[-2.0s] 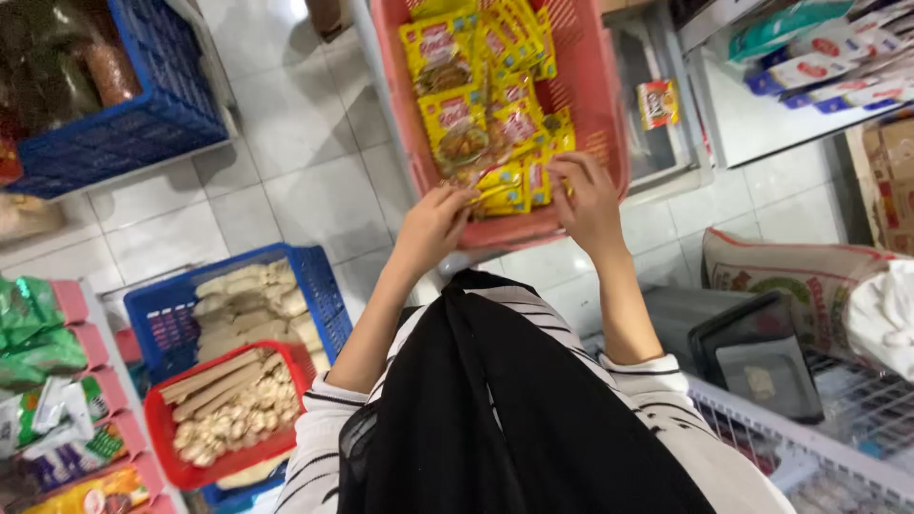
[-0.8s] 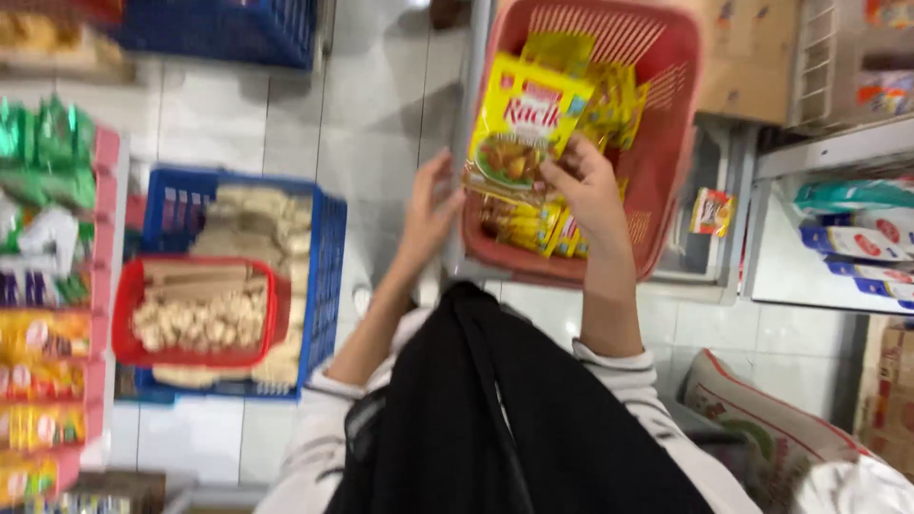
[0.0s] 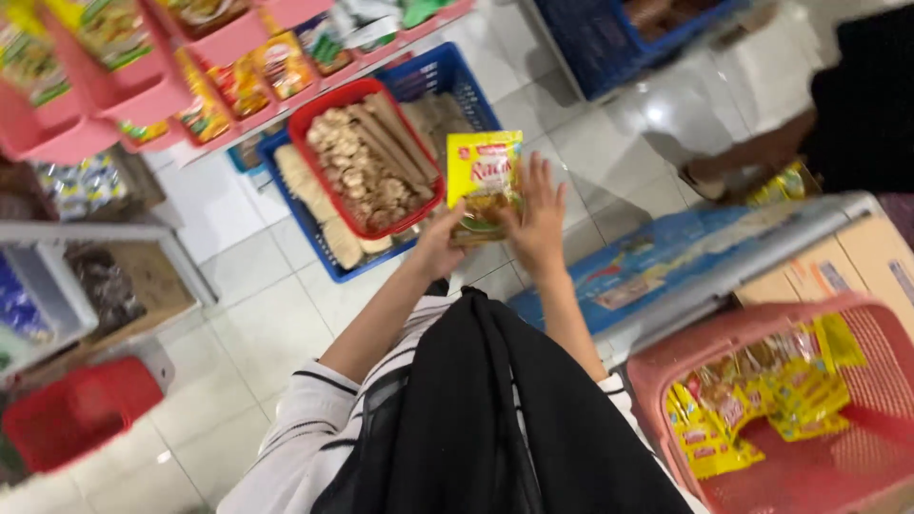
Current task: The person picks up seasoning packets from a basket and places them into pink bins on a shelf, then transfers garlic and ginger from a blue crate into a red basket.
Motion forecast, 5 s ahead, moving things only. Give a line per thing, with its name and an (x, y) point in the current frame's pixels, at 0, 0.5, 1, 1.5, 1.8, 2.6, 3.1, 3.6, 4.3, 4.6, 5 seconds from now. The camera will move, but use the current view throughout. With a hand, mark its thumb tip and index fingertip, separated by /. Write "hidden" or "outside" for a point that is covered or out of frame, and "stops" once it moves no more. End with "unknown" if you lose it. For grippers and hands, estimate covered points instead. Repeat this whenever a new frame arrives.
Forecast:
yellow Racik ayam goreng seasoning packet: (483, 183) (392, 104) outside outside stops
yellow Racik ikan goreng seasoning packet: (827, 365) (827, 365) (827, 365) (827, 365) (827, 365) (827, 365) (827, 365) (827, 365) (827, 365) (828, 369) (804, 371)
left hand: (459, 201)/(482, 196) (382, 143)/(383, 128) (319, 25)/outside (326, 46)/outside (326, 158)/(297, 131) (350, 275)/(327, 250) (463, 371)/(465, 344) (596, 430)/(612, 412) (723, 430)/(733, 418) (734, 358)/(759, 334) (738, 340)/(744, 316)
right hand: (500, 210)/(523, 162) (422, 136)/(421, 130) outside outside outside (339, 241)/(302, 224) (486, 354)/(480, 327) (661, 445)/(675, 426) (713, 485)/(713, 474) (712, 475)/(726, 454) (719, 473)/(740, 458)

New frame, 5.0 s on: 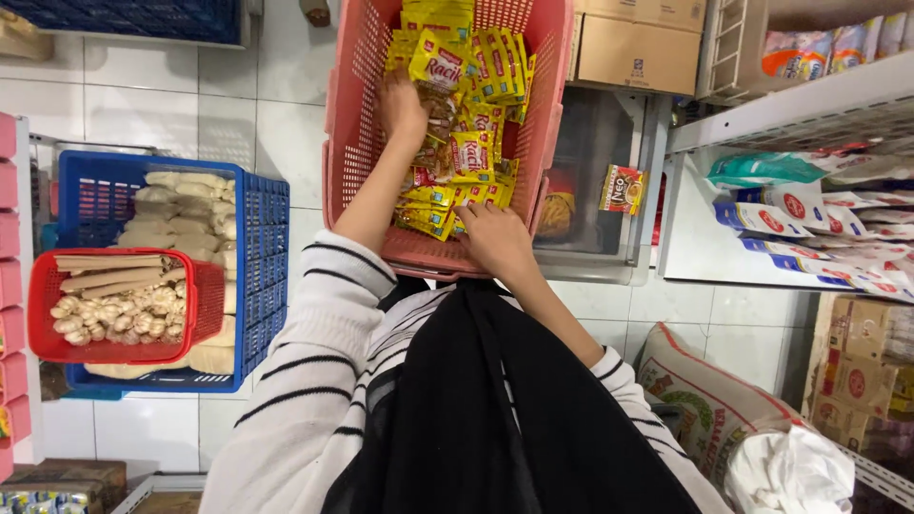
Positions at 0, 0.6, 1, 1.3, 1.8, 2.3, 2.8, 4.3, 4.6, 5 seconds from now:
yellow Racik ikan goreng seasoning packet: (438, 79) (444, 169) (327, 234) (169, 335) (78, 442) outside outside hidden hidden hidden
left hand: (426, 103)/(406, 81) (416, 174)/(437, 176) (351, 238)/(369, 219) (243, 321)/(258, 282) (118, 433)/(139, 390) (4, 424)/(1, 416) outside (198, 364)/(196, 345) (293, 312)/(298, 293) (412, 224)/(411, 207)
right hand: (459, 237)/(457, 208) (473, 205)/(509, 171) (377, 247)/(384, 196) (237, 363)/(184, 334) (151, 358)/(152, 346) outside outside (239, 304)/(223, 291) (366, 281)/(363, 267) (424, 179)/(426, 150)

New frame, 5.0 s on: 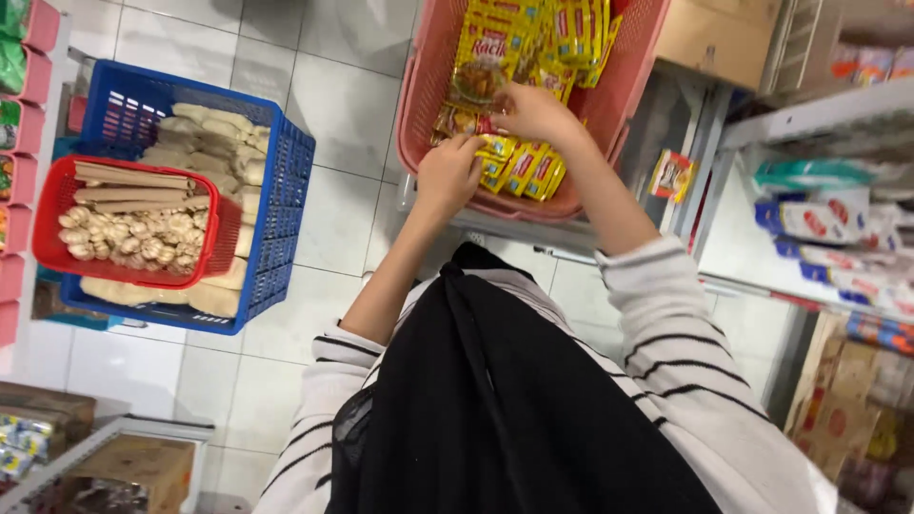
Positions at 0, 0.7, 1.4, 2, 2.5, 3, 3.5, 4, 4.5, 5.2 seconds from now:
yellow Racik ayam goreng seasoning packet: (483, 64) (481, 61) (432, 125) (332, 202) (207, 317) (182, 320) outside outside outside outside
left hand: (480, 159)/(482, 141) (479, 153)/(472, 141) (412, 164)/(425, 151) (327, 231)/(332, 202) (205, 350)/(212, 312) (185, 339)/(182, 323) outside outside outside (38, 436)/outside
right hand: (491, 123)/(496, 96) (489, 89)/(501, 86) (479, 166)/(493, 150) (360, 220)/(359, 169) (252, 289)/(228, 249) (223, 327)/(202, 312) outside outside outside outside

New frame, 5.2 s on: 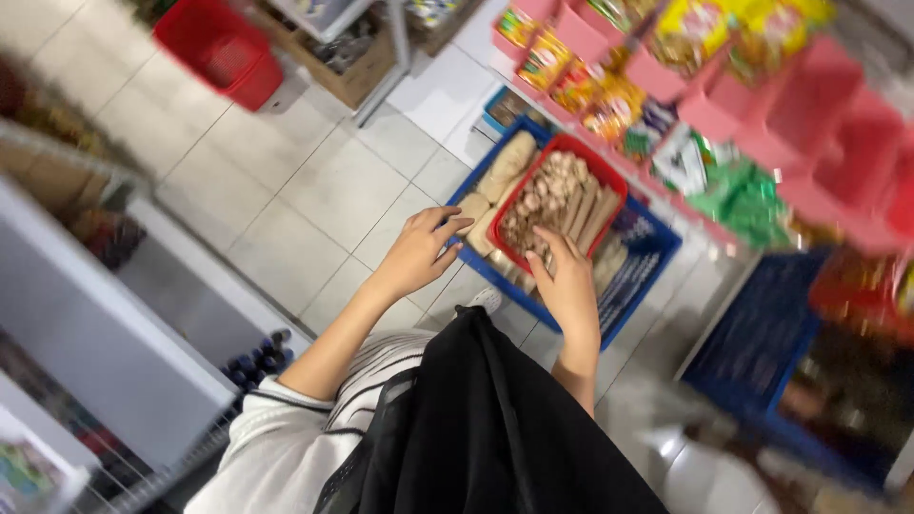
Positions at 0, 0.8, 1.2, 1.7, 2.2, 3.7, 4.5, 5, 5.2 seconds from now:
yellow Racik ayam goreng seasoning packet: hidden outside outside outside outside outside outside (454, 406) (464, 369)
left hand: (458, 247)/(469, 223) outside outside outside outside outside outside (429, 394)/(456, 405) (438, 365)/(456, 361)
right hand: (528, 254)/(536, 227) outside outside outside outside outside outside (459, 436)/(488, 414) (466, 405)/(476, 395)

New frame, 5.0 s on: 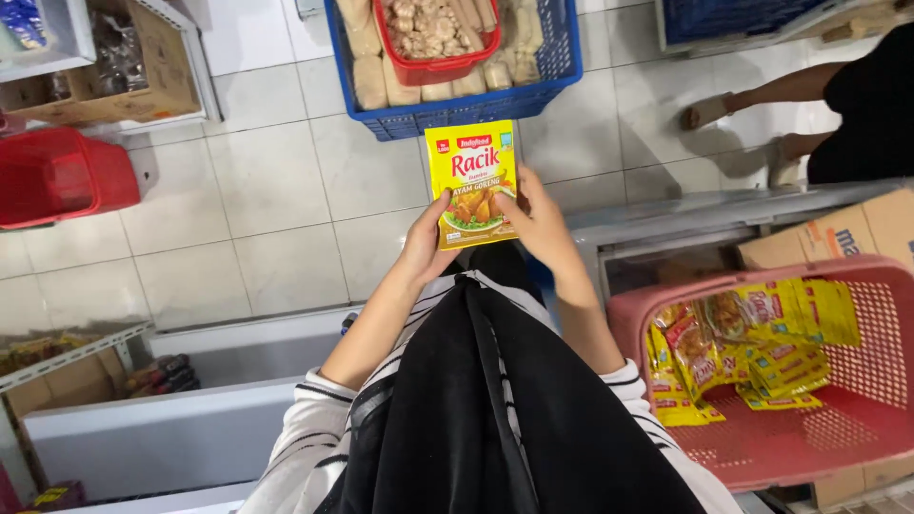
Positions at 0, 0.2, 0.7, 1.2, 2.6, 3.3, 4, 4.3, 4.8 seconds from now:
yellow Racik ayam goreng seasoning packet: (473, 183) (455, 151) outside outside outside outside stops
left hand: (445, 194)/(477, 186) (433, 172)/(447, 161) outside outside outside outside outside outside outside
right hand: (498, 198)/(505, 163) (484, 178)/(485, 165) outside outside outside outside outside outside outside

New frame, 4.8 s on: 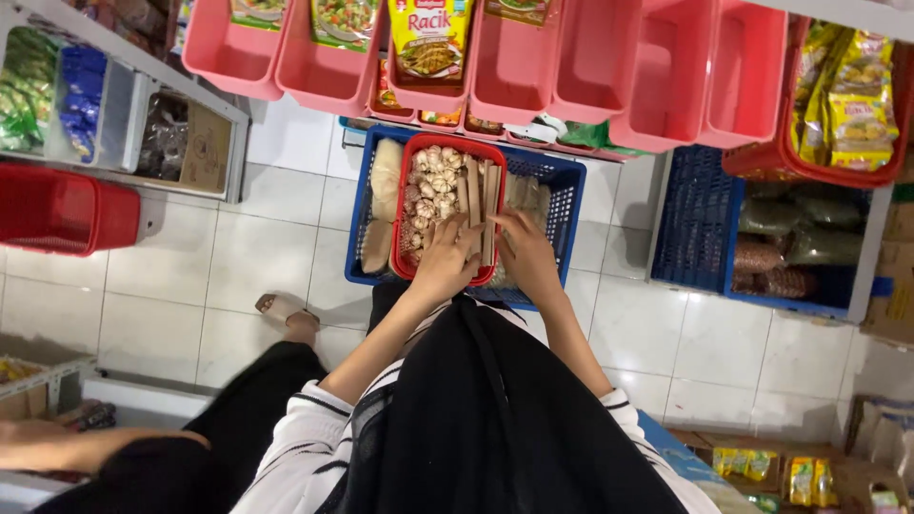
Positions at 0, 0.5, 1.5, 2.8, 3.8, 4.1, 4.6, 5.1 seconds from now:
yellow Racik ayam goreng seasoning packet: hidden hidden outside outside (332, 457) (423, 408) (466, 388) (506, 263)
left hand: (477, 259)/(482, 224) (509, 307)/(521, 282) outside outside (323, 454)/(350, 423) (410, 415)/(432, 389) (454, 380)/(477, 355) (497, 280)/(488, 253)
right hand: (496, 238)/(493, 217) (559, 308)/(566, 290) outside outside (372, 458)/(366, 444) (461, 391)/(461, 383) (471, 401)/(452, 378) (544, 286)/(560, 243)

